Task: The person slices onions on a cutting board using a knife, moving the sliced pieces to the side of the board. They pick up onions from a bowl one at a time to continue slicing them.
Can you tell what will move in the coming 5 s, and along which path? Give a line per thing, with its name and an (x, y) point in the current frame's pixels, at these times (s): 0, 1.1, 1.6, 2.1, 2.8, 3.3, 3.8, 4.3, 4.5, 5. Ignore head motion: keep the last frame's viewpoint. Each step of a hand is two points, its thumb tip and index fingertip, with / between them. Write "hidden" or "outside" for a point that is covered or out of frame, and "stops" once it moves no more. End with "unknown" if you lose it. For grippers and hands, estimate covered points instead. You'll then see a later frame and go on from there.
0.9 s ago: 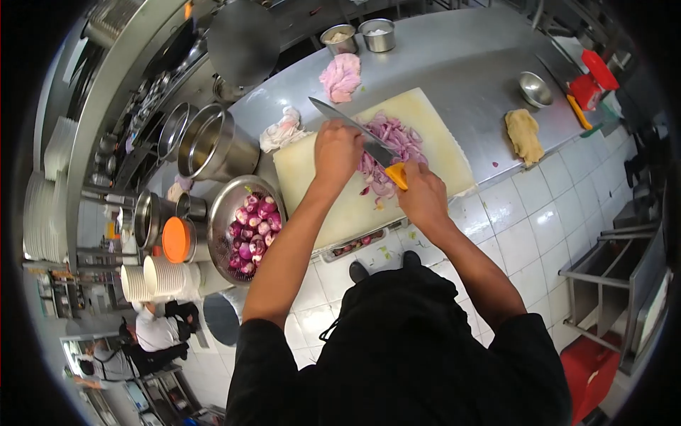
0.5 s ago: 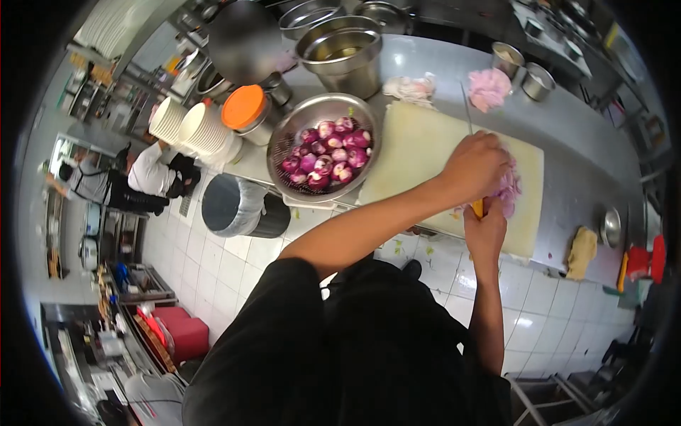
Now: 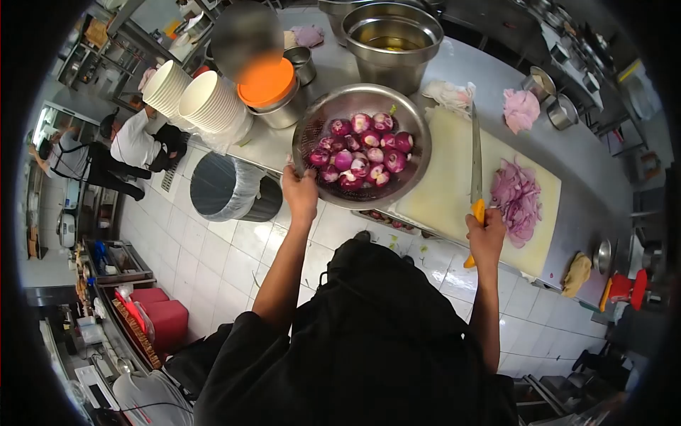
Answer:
yellow-handled knife: (477, 181) (456, 190) (465, 183) (474, 192) (480, 183) (473, 181) (465, 173) (505, 187) (519, 196) (464, 199)
steel colander of peeled onions: (362, 146) (344, 133) stops
peeled red onion: hidden hidden hidden (451, 171) (463, 174) (461, 173) (462, 176) (483, 173) (480, 171) (451, 182)
left hand: (314, 168)/(303, 164) (320, 141)/(327, 119) (374, 162)/(385, 137) (442, 183)/(459, 167) (459, 178)/(461, 164) (460, 177)/(460, 167) (462, 186)/(463, 169) (457, 160)/(464, 141) (482, 174)/(483, 158) (446, 193)/(456, 185)
right hand: (470, 217)/(478, 218) (447, 217)/(458, 210) (458, 210)/(466, 205) (471, 221)/(474, 209) (480, 203)/(489, 205) (472, 203)/(480, 205) (462, 200)/(473, 199) (497, 208)/(501, 214) (510, 218)/(514, 220) (462, 225)/(468, 221)

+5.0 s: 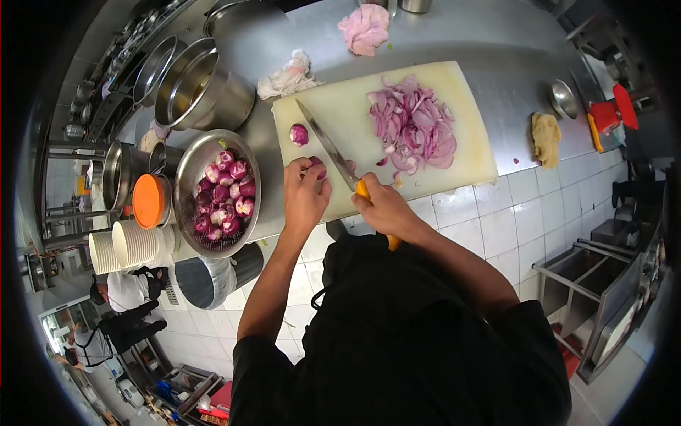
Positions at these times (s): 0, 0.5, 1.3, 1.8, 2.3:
yellow-handled knife: (345, 170) (359, 141) (346, 135) (345, 137) (338, 131)
peeled red onion: (316, 168) (335, 142) stops
left hand: (322, 179)/(322, 167) (339, 153)/(332, 138) (331, 140)/(329, 136) stops
right hand: (358, 197)/(366, 185) (371, 166)/(380, 154) (349, 157)/(361, 149) (353, 158)/(363, 147) (346, 157)/(354, 146)

